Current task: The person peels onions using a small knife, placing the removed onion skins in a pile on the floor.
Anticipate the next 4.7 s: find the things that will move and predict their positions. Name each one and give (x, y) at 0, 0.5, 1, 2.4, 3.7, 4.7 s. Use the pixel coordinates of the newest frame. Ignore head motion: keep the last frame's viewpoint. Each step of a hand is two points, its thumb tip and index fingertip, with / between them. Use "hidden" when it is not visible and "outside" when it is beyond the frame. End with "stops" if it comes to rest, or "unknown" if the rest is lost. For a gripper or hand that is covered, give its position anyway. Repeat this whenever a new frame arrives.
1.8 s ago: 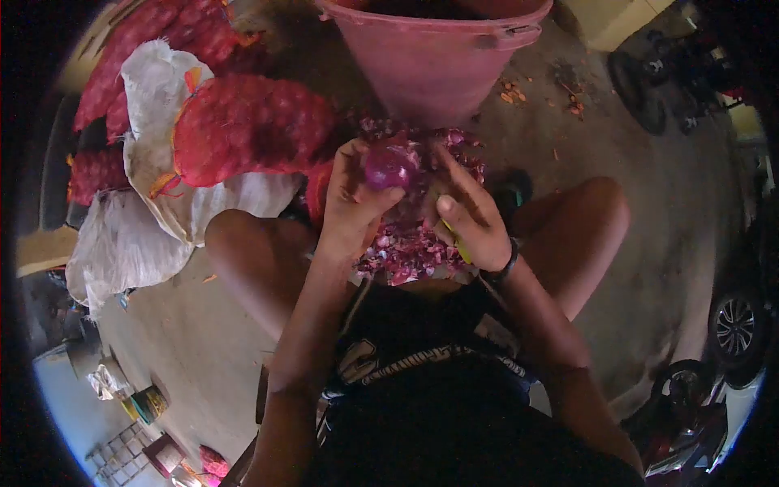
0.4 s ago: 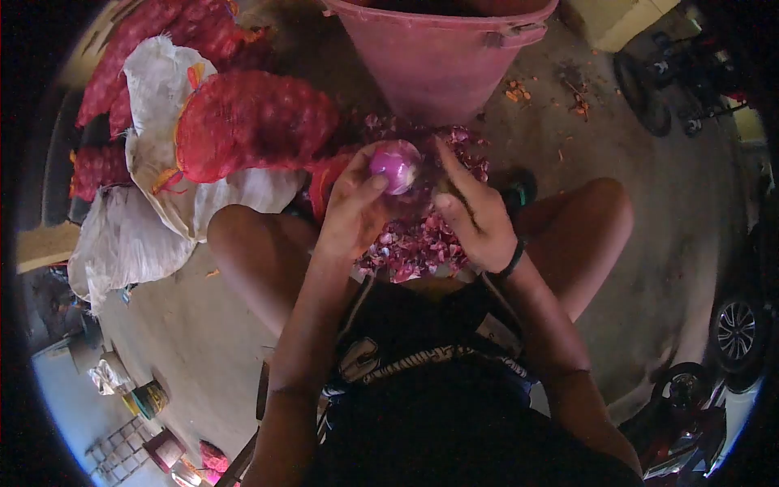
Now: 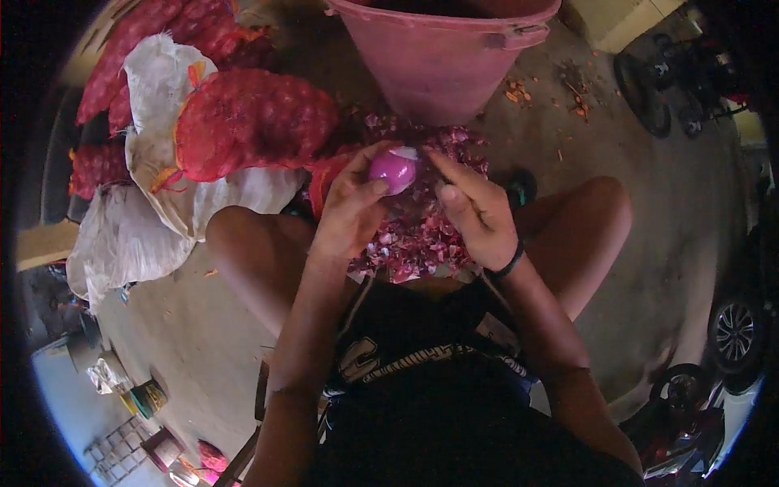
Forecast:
small knife with yellow-green handle: (447, 184) (485, 188) hidden (442, 183) (459, 188) (439, 178)
red onion: (392, 170) (381, 159) hidden hidden hidden hidden
red onion: hidden hidden hidden hidden (382, 147) (397, 168)
left hand: (382, 182)/(394, 142) (388, 194)/(370, 133) (345, 107)/(356, 99) (387, 190)/(387, 182) (379, 158)/(372, 121) (384, 171)/(393, 147)
right hand: (443, 192)/(433, 155) (488, 162)/(479, 135) (446, 215)/(440, 199) (435, 193)/(438, 175) (462, 171)/(454, 130) (435, 189)/(431, 152)

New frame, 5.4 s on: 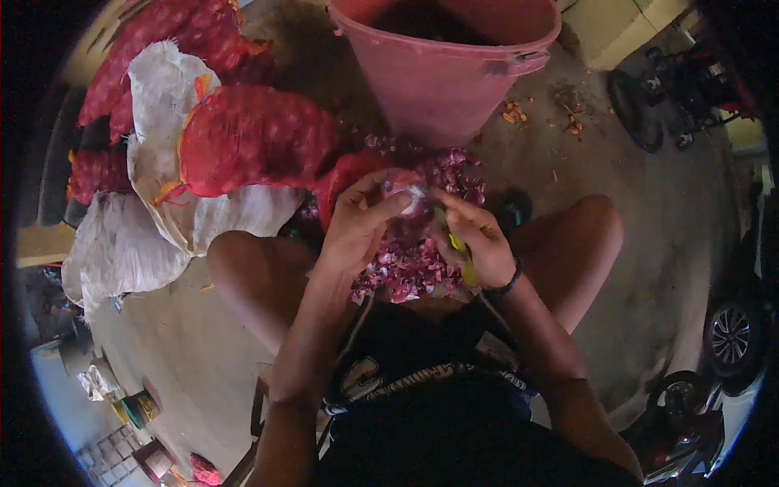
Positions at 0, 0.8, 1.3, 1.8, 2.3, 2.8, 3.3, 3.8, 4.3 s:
small knife with yellow-green handle: (450, 229) (438, 212) (434, 210) (442, 211) (431, 203) (477, 214) (460, 200) (430, 214) (462, 220)
red onion: (402, 194) (398, 182) (398, 181) (390, 179) (389, 178) (389, 192) (397, 186) (390, 189) (401, 199)
left hand: (406, 202)/(405, 167) (410, 203)/(386, 160) (405, 202)/(382, 158) (400, 202)/(374, 157) (401, 199)/(376, 159) (381, 210)/(383, 156) (394, 189)/(394, 160) (388, 190)/(386, 165) (397, 213)/(387, 161)
right hand: (452, 214)/(428, 190) (433, 223)/(434, 173) (432, 225)/(429, 175) (437, 222)/(435, 176) (430, 214)/(427, 168) (487, 199)/(470, 157) (452, 210)/(462, 164) (426, 223)/(421, 178) (467, 198)/(452, 165)

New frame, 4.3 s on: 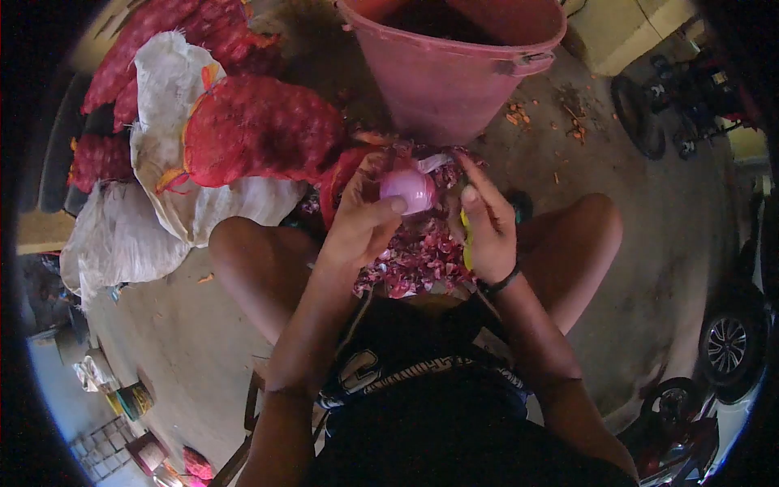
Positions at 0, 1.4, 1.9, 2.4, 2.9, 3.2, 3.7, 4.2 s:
small knife with yellow-green handle: (465, 213) (480, 213) (473, 209) (484, 196) (467, 210) (460, 208) (452, 229) (470, 226)
red onion: (405, 190) (414, 196) (407, 184) (428, 205) (411, 179) (422, 190) (411, 195) (424, 205)
left hand: (401, 204)/(393, 153) (385, 178)/(420, 168) (400, 188)/(392, 155) (429, 210)/(425, 179) (400, 177)/(403, 157) (422, 200)/(406, 159) (393, 188)/(398, 167) (412, 207)/(415, 169)
right hand: (471, 192)/(457, 159) (481, 195)/(472, 162) (452, 226)/(462, 172) (458, 202)/(468, 186) (460, 224)/(459, 181) (450, 213)/(455, 171) (450, 239)/(448, 191) (474, 213)/(457, 186)

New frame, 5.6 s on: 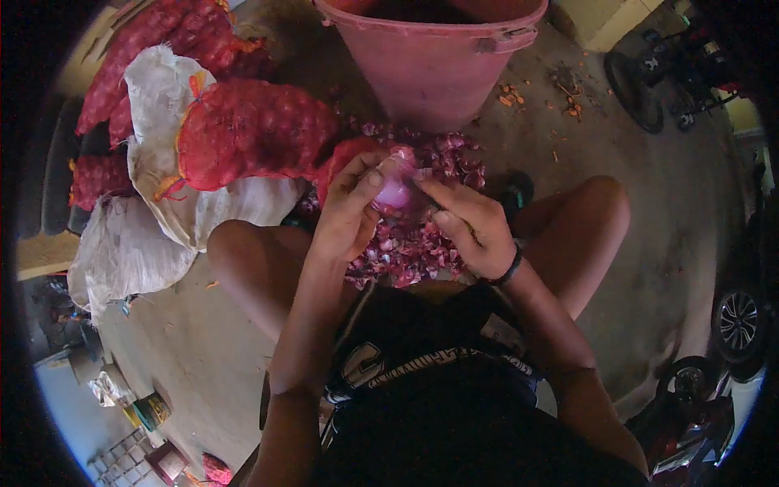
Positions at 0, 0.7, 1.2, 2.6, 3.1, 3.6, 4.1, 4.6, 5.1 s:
small knife with yellow-green handle: (436, 205) (442, 201) (452, 197) (468, 191) (476, 175) (426, 198) (449, 199) (462, 179) (475, 169)
red onion: (394, 186) (395, 182) (404, 181) (417, 203) (425, 207) (384, 189) (388, 189) (408, 189) (421, 202)
left hand: (375, 171)/(389, 153) (379, 172)/(390, 152) (391, 182)/(391, 149) (415, 207)/(416, 171) (412, 217)/(416, 167) (387, 197)/(376, 158) (394, 198)/(382, 152) (409, 210)/(402, 164) (421, 217)/(417, 180)
right hand: (434, 219)/(421, 176) (443, 210)/(428, 174) (443, 209)/(441, 163) (442, 195)/(455, 176) (454, 174)/(467, 155) (421, 208)/(411, 163) (444, 172)/(426, 153) (442, 178)/(444, 146) (446, 172)/(455, 162)

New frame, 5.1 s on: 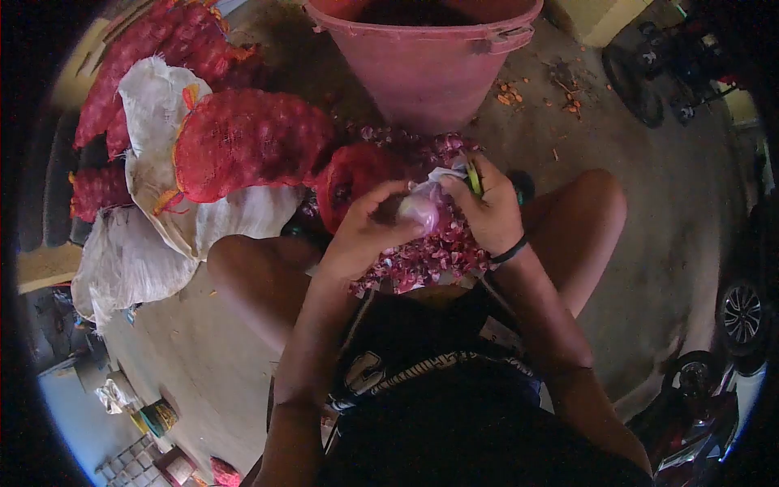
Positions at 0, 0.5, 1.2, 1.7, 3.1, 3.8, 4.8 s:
small knife with yellow-green handle: (472, 178) (478, 179) (433, 201) (480, 203) (417, 219) hidden (417, 215)
red onion: (417, 213) (391, 191) (384, 203) (397, 210) hidden hidden hidden
left hand: (418, 229)/(414, 190) (372, 189)/(383, 168) (361, 201)/(381, 171) (386, 210)/(390, 174) (371, 188)/(370, 184) (372, 197)/(366, 185) (378, 227)/(349, 168)
right hand: (443, 182)/(452, 171) (455, 179)/(464, 148) (431, 207)/(417, 174) (478, 184)/(463, 145) (418, 228)/(409, 206) (423, 216)/(419, 197) (402, 227)/(397, 171)

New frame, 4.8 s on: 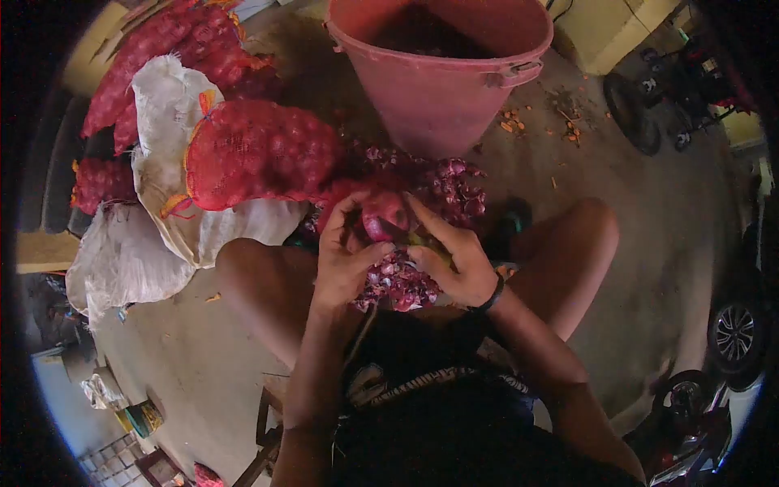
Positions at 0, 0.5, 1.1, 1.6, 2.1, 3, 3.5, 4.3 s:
small knife with yellow-green handle: (430, 241) (432, 243) (444, 256) (463, 251) (443, 227) (440, 228) (419, 232) (445, 245)
red onion: (385, 218) (388, 227) (392, 223) (394, 235) (382, 226) (381, 213) (379, 214) (373, 227)
left hand: (392, 250)/(367, 192) (377, 244)/(378, 204) (377, 233)/(377, 194) (390, 256)/(387, 210) (374, 245)/(365, 204) (382, 230)/(359, 196) (382, 231)/(358, 198) (365, 236)/(367, 191)
right hand: (415, 252)/(414, 198) (424, 251)/(413, 211) (438, 236)/(413, 219) (461, 218)/(438, 204) (434, 225)/(437, 207) (428, 233)/(421, 199) (416, 244)/(408, 202) (446, 220)/(421, 196)

